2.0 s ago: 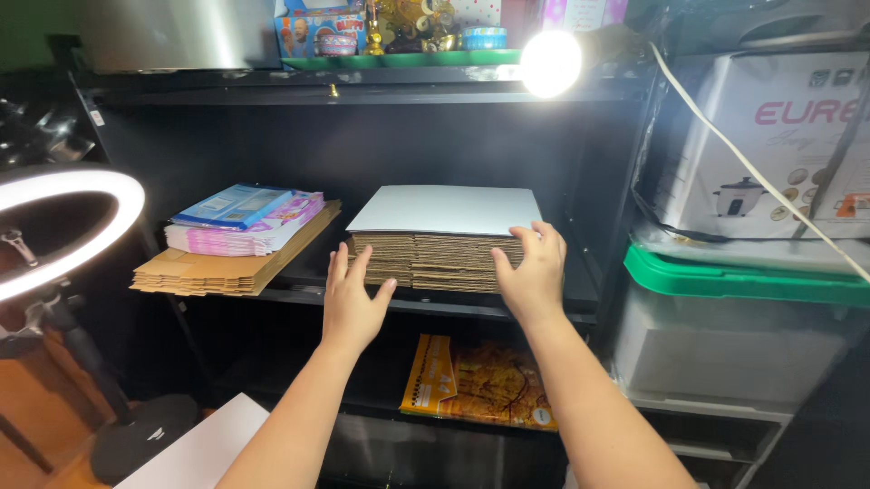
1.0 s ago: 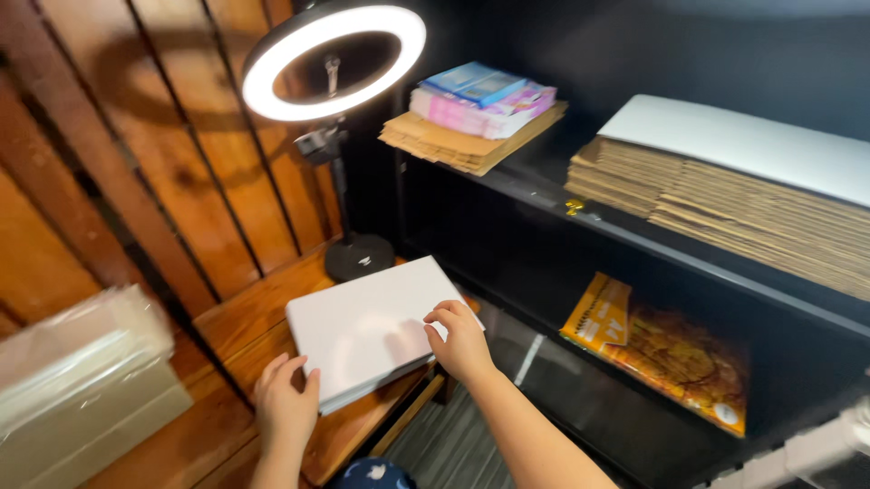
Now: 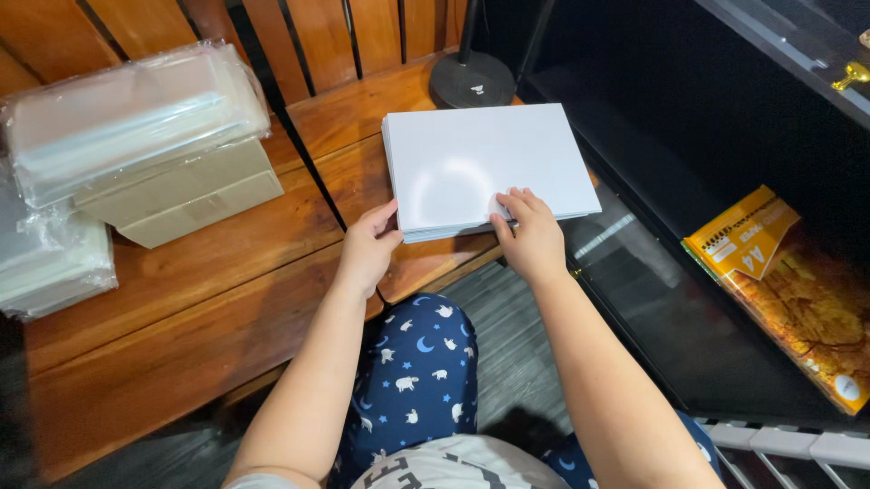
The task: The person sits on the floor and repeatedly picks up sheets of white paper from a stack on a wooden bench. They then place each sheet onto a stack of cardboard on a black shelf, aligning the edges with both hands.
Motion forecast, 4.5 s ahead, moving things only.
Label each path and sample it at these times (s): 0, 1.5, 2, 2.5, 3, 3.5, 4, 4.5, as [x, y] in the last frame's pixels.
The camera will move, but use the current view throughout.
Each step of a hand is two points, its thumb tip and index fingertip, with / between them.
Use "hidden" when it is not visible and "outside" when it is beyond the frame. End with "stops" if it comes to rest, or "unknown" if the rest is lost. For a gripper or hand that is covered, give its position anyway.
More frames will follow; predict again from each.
left hand: [399, 234]/[394, 202] [408, 205]/[402, 194] [428, 192]/[407, 173] [435, 180]/[416, 162] [441, 169]/[404, 152] [423, 181]/[404, 174] [421, 189]/[404, 170] [410, 199]/[396, 181]
right hand: [492, 218]/[499, 199] [491, 216]/[499, 198] [486, 220]/[498, 196] [492, 211]/[498, 195] [495, 207]/[498, 195] [450, 232]/[457, 232] [479, 204]/[474, 200] [584, 199]/[584, 199]

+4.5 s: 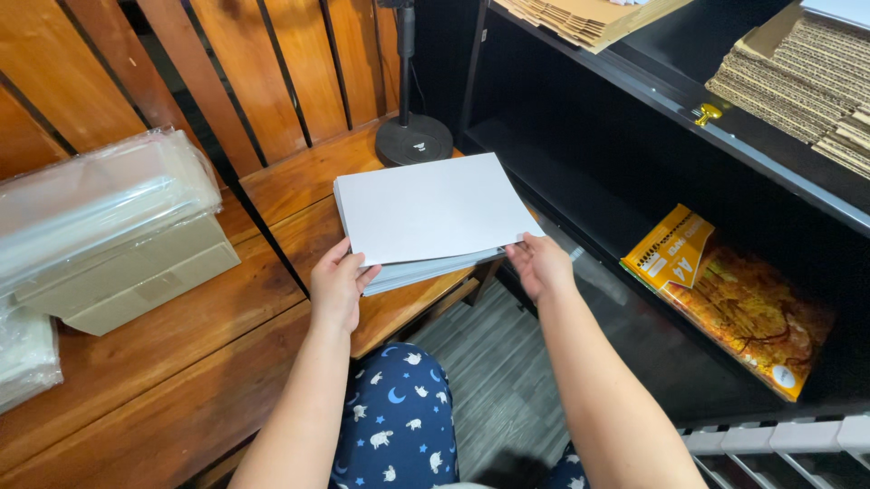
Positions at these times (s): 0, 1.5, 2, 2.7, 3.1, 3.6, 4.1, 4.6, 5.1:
glossy white paper sheet: [432, 211] [438, 215] [465, 200] [608, 105] [857, 0] outside outside outside outside
left hand: [363, 253]/[350, 238] [362, 247]/[346, 230] [374, 221]/[358, 195] [445, 139]/[437, 101] [613, 39]/outside outside outside outside outside
right hand: [526, 234]/[526, 234] [521, 239]/[530, 231] [567, 233]/[572, 216] [817, 152]/[819, 116] outside outside outside outside outside

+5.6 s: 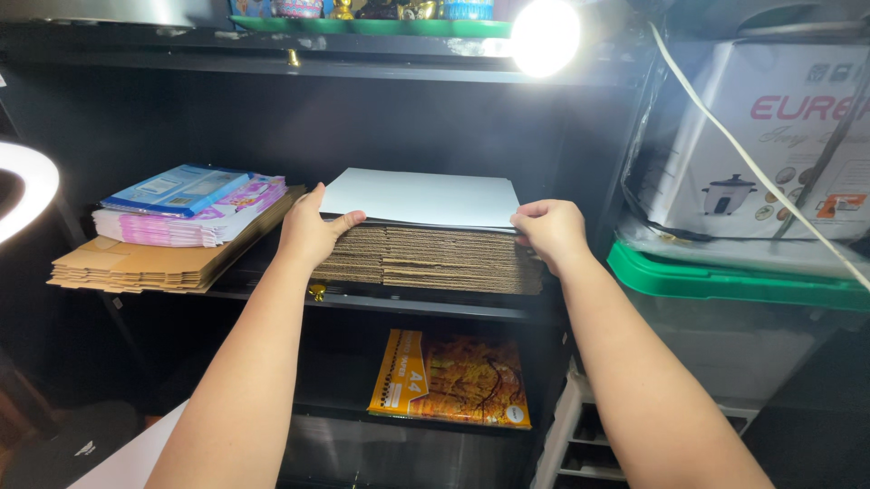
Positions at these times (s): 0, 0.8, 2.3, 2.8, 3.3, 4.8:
glossy white paper sheet: [421, 198] [423, 201] [293, 244] stops
left hand: [365, 211]/[318, 187] [362, 214]/[323, 202] outside outside outside outside
right hand: [515, 220]/[519, 210] [512, 230]/[516, 229] unknown

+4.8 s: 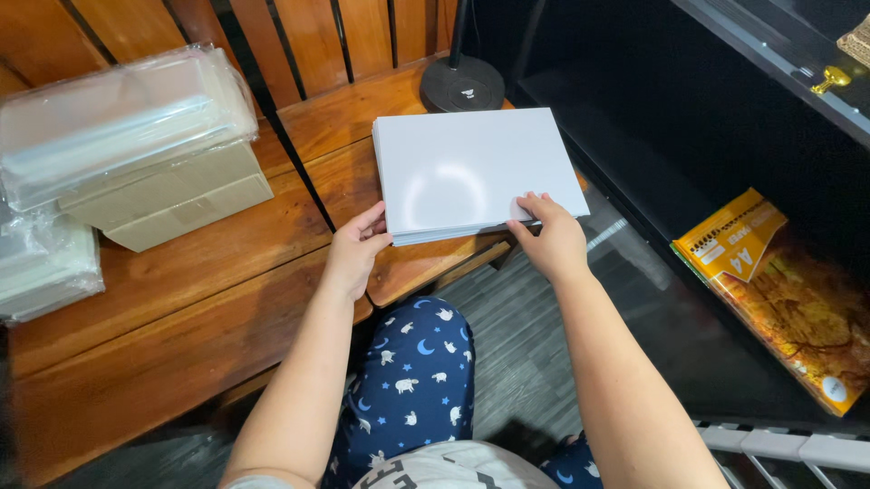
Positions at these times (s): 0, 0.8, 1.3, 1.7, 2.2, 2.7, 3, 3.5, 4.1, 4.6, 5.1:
glossy white paper sheet: [477, 168] [477, 168] [476, 169] [475, 166] [478, 163] [479, 167] [479, 167] [476, 171] [495, 175] stops
left hand: [394, 239]/[382, 203] [392, 238]/[381, 201] [389, 240]/[377, 210] [392, 226]/[382, 211] [390, 185]/[398, 182] [409, 200]/[389, 181] [410, 206]/[387, 184] [406, 210]/[382, 186] [413, 205]/[396, 180] [415, 205]/[400, 182] [409, 195]/[396, 174]
right hand: [511, 224]/[520, 202] [509, 222]/[519, 202] [508, 221]/[518, 202] [508, 223]/[518, 203] [491, 220]/[492, 223] [483, 212]/[476, 215] [530, 207]/[525, 212] [580, 195]/[589, 188] [592, 215]/[603, 204] [582, 221]/[591, 212] [584, 222]/[588, 216]

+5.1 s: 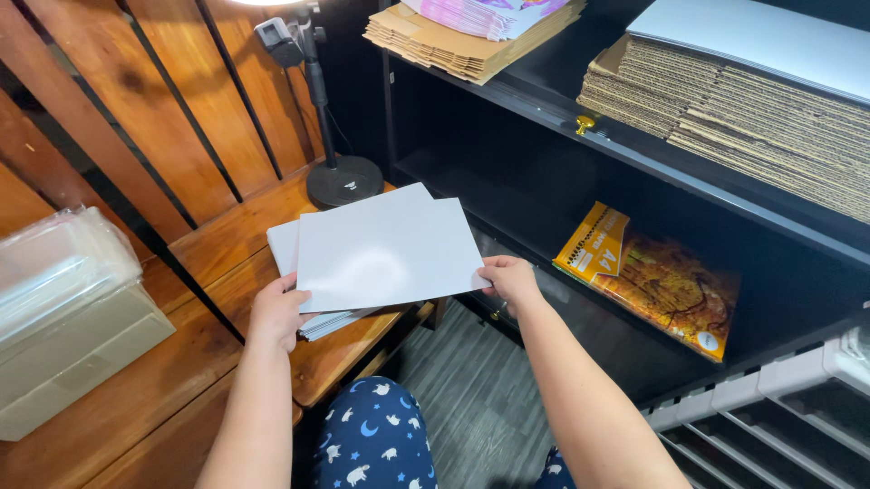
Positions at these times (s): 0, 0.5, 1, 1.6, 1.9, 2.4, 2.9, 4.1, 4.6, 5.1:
glossy white paper sheet: [389, 255] [387, 257] [393, 234] [502, 100] [657, 7] outside outside [810, 27] [803, 25] [802, 30]
left hand: [312, 293]/[297, 276] [312, 292]/[299, 271] [293, 267]/[278, 241] [340, 152]/[332, 117] [515, 60]/outside outside outside [683, 16]/outside [661, 26]/outside [654, 28]/[630, 9]
right hand: [478, 269]/[481, 263] [471, 271]/[475, 261] [504, 250]/[506, 231] [694, 143]/[690, 109] [854, 96]/[869, 51] outside outside outside outside outside

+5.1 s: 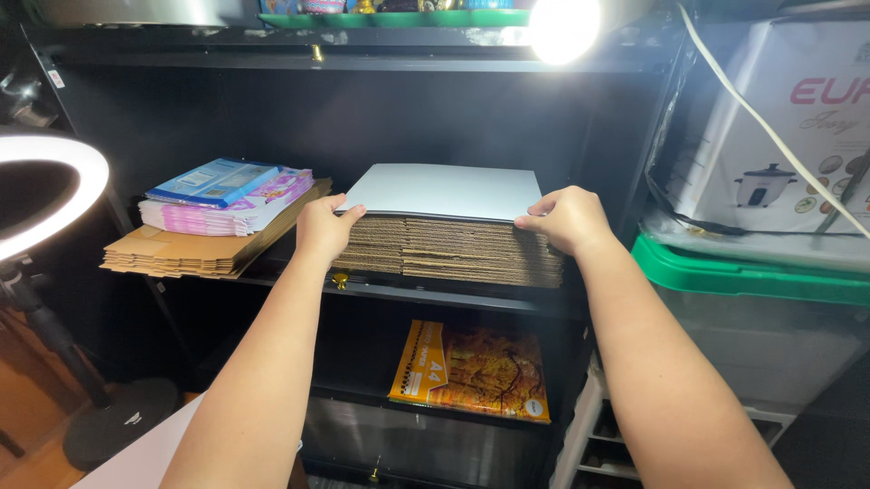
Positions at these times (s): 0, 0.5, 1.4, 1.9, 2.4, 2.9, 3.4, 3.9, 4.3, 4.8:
glossy white paper sheet: [147, 454] [147, 454] [147, 454] [147, 454] [147, 454] [147, 454] [147, 454] [147, 454] outside outside
left hand: [361, 207]/[343, 196] [338, 261]/[319, 239] outside outside outside outside outside outside outside outside
right hand: [517, 222]/[531, 210] [520, 228]/[531, 216] [356, 391]/[349, 381] outside outside outside outside [316, 441]/[313, 426] [317, 446]/[312, 430] [294, 463]/[300, 439]

